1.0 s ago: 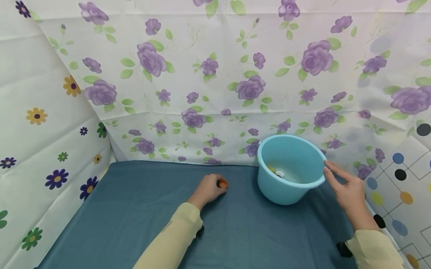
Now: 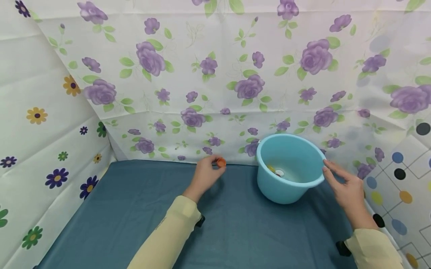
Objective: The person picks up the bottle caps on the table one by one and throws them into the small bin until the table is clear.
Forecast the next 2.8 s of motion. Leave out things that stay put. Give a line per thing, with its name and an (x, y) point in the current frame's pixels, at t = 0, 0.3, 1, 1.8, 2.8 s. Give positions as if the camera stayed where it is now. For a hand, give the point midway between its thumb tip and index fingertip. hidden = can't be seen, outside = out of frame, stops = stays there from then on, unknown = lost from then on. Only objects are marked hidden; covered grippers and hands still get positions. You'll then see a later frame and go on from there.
orange bottle cap: (221, 162) (229, 156) (252, 146) (277, 150) hidden
left hand: (222, 162) (230, 155) (253, 145) (277, 152) (272, 151)

